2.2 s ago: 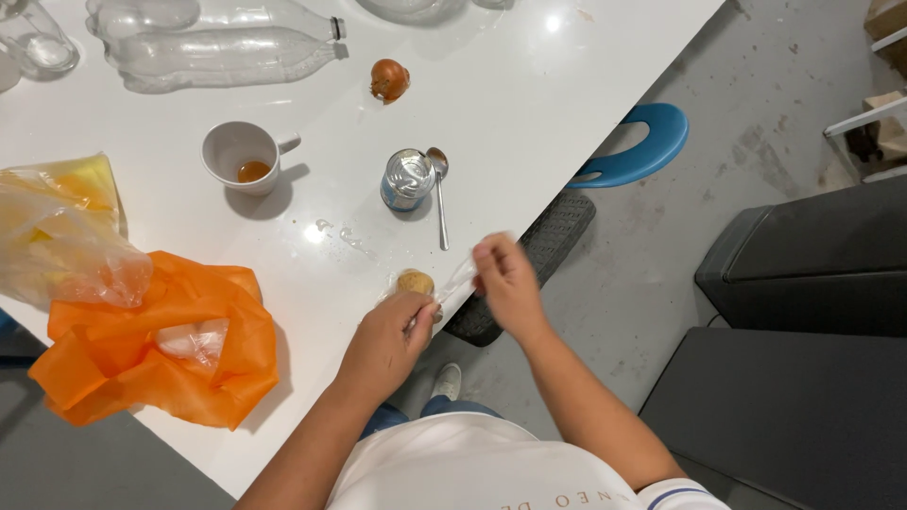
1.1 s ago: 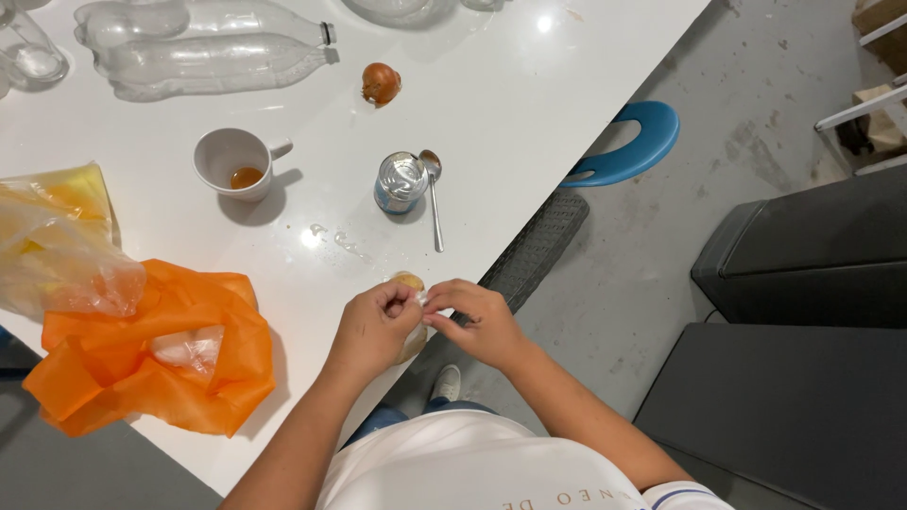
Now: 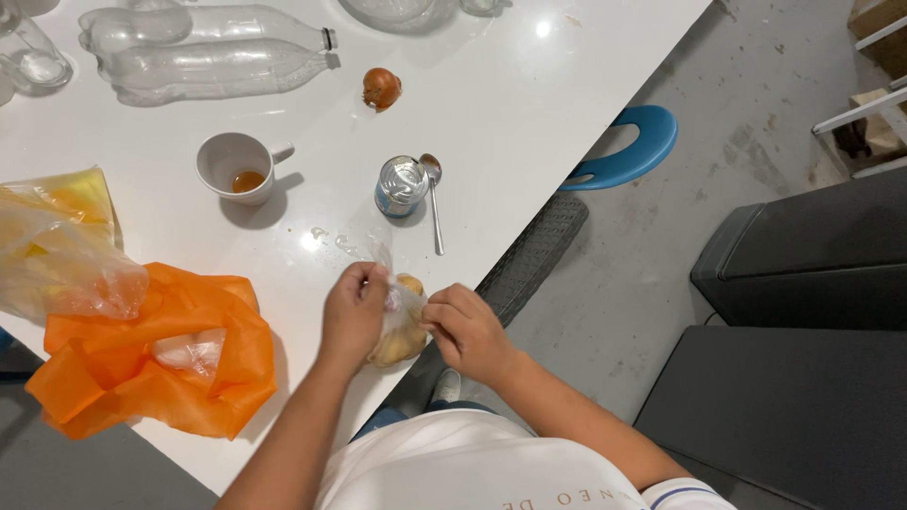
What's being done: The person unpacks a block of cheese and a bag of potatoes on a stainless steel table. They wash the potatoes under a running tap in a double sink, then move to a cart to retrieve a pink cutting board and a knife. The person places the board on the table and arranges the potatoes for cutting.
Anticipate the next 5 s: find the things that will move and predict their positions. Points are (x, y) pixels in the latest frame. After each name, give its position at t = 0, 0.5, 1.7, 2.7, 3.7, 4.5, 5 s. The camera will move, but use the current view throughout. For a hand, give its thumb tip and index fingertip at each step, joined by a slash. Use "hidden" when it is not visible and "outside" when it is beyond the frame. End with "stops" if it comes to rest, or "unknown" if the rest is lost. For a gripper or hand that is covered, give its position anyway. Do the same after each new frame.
clear plastic bag of potatoes: (400, 320) (418, 326) (415, 328) (764, 372) outside outside outside
left hand: (394, 280)/(399, 284) (422, 291)/(419, 296) (422, 300)/(424, 301) (815, 399)/(789, 355) outside outside outside
right hand: (426, 324)/(427, 317) (428, 303)/(434, 308) (437, 330)/(423, 335) (713, 374)/(706, 346) outside outside outside

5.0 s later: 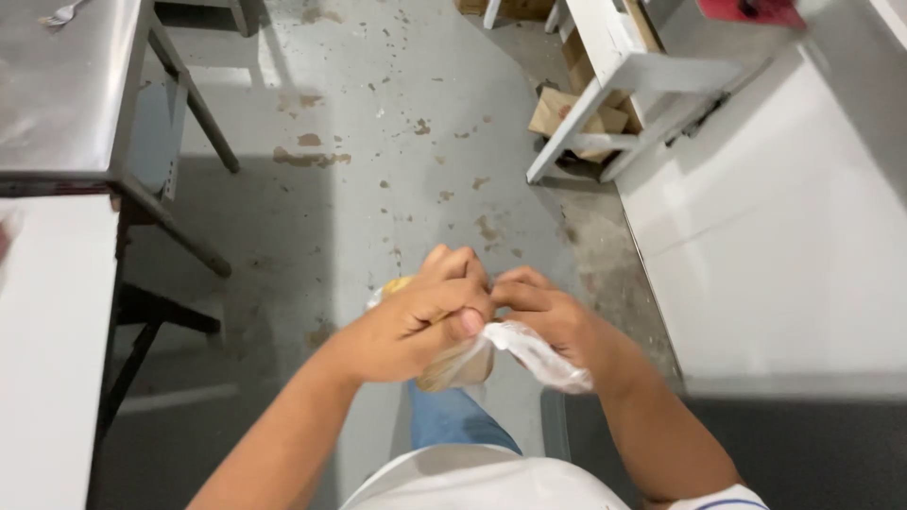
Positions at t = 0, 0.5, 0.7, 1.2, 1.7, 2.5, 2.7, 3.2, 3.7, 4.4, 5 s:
clear plastic bag of potatoes: (461, 357) outside outside outside outside outside outside outside outside outside outside
left hand: (483, 322)/(480, 330) outside outside outside outside outside outside outside outside outside outside
right hand: (505, 340)/(500, 338) outside outside outside outside outside outside outside outside outside outside

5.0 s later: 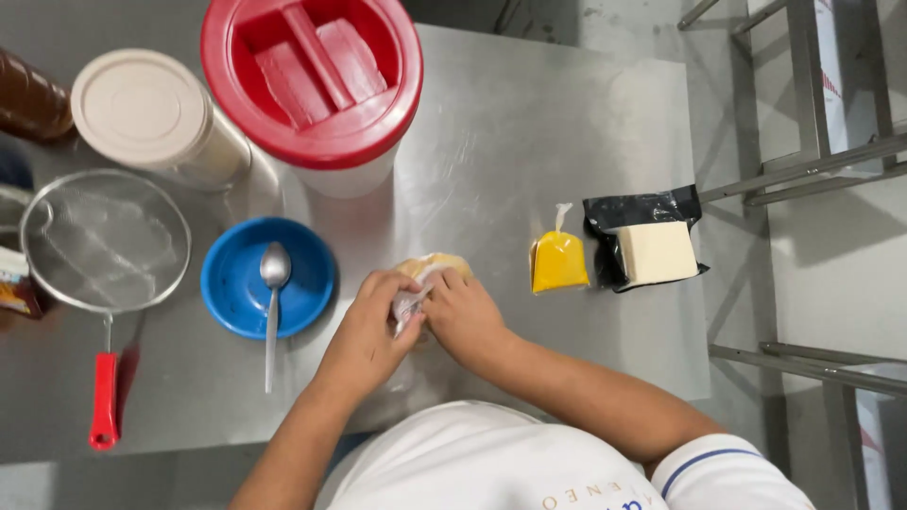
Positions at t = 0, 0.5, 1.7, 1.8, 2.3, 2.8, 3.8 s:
clear plastic bag of potatoes: (422, 288) (432, 291) (429, 298) (429, 302) (449, 308) (416, 298) (396, 289)
small tapered yellow potato: hidden (503, 249) (478, 255) stops
round yellow potato: hidden hidden hidden hidden (504, 291) (467, 226) (447, 231)
left hand: (422, 322)/(414, 293) (396, 305)/(403, 293) (398, 314)/(410, 298) (399, 309)/(411, 296) (404, 307)/(419, 300) (341, 319)/(349, 312) (369, 319)/(367, 302)
right hand: (432, 318)/(433, 307) (498, 265)/(505, 235) (425, 330)/(412, 322) (434, 333)/(423, 321) (496, 319)/(520, 272) (471, 246)/(463, 205) (428, 305)/(418, 263)

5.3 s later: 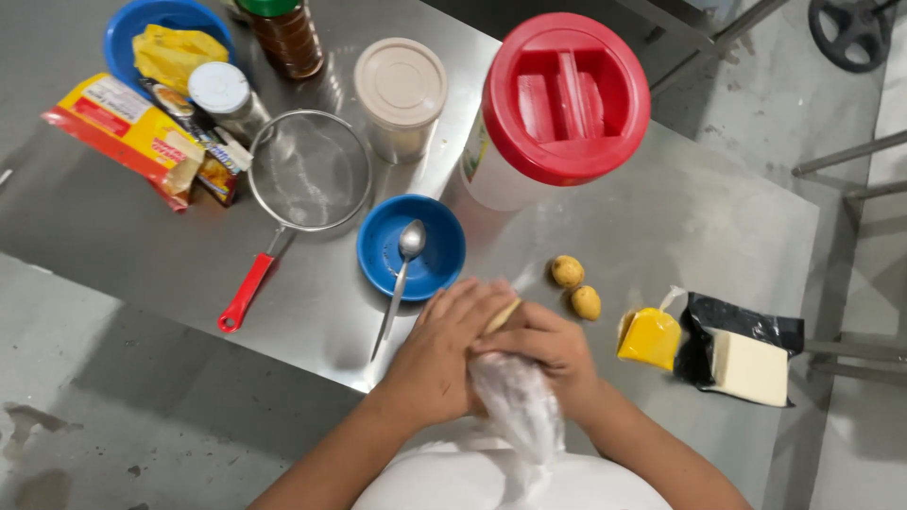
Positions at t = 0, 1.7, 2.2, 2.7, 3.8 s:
clear plastic bag of potatoes: (507, 371) hidden hidden (359, 372) (515, 311)
right hand: (492, 370)/(484, 343) (622, 361)/(638, 331) (630, 349)/(637, 325) (638, 375)/(629, 354) (495, 317)/(497, 276)

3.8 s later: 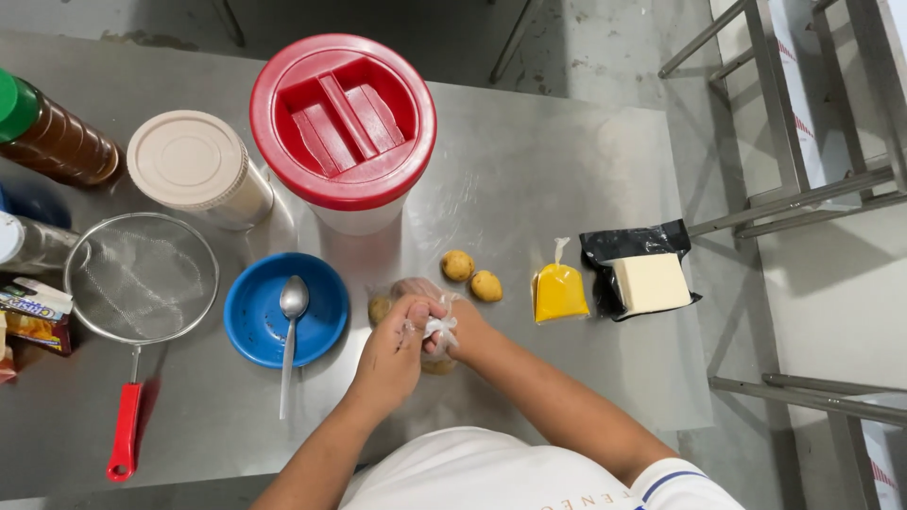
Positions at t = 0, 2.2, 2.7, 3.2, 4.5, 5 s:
clear plastic bag of potatoes: (418, 323) (21, 385) (48, 383) stops
small tapered yellow potato: (486, 286) (486, 286) (486, 286) (483, 288) outside outside
round yellow potato: (456, 265) (456, 265) (456, 265) (450, 263) outside outside
oblong yellow potato: hidden (455, 295) (455, 295) hidden outside outside
left hand: (425, 306)/(444, 319) outside (365, 340)/(357, 295) (491, 303)/(481, 266) outside outside
right hand: (410, 332)/(395, 293) (485, 313)/(485, 278) (546, 341)/(558, 311) (601, 389)/(608, 363) (395, 497)/(366, 483) outside

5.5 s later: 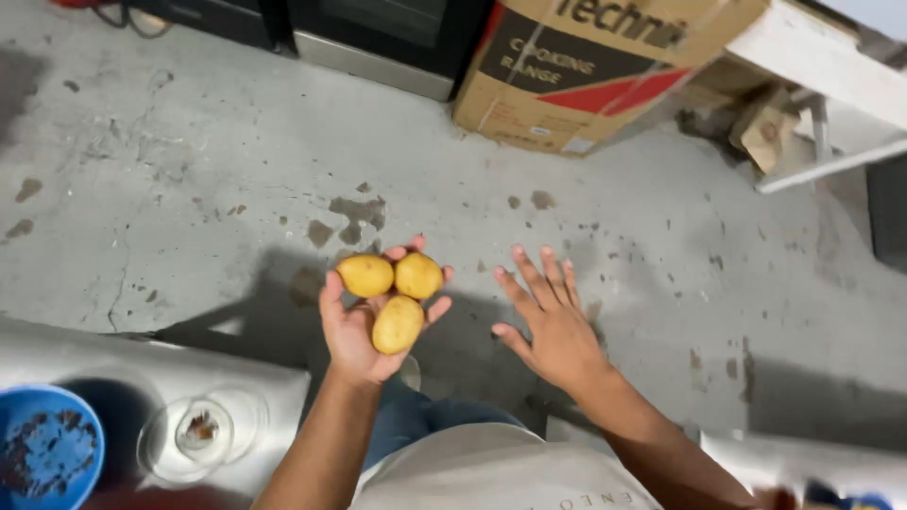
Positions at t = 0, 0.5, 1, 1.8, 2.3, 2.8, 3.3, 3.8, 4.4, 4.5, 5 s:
small tapered yellow potato: (364, 275) (160, 21) outside outside outside hidden hidden hidden hidden hidden hidden
round yellow potato: (418, 276) (220, 23) outside outside outside hidden hidden hidden hidden hidden hidden
oblong yellow potato: (397, 324) (209, 44) outside outside outside hidden hidden hidden hidden hidden hidden
left hand: (330, 276)/(399, 259) (121, 38)/(189, 11) outside outside outside unknown
right hand: (498, 332)/(502, 275) (339, 73)/(319, 15) outside outside outside unknown

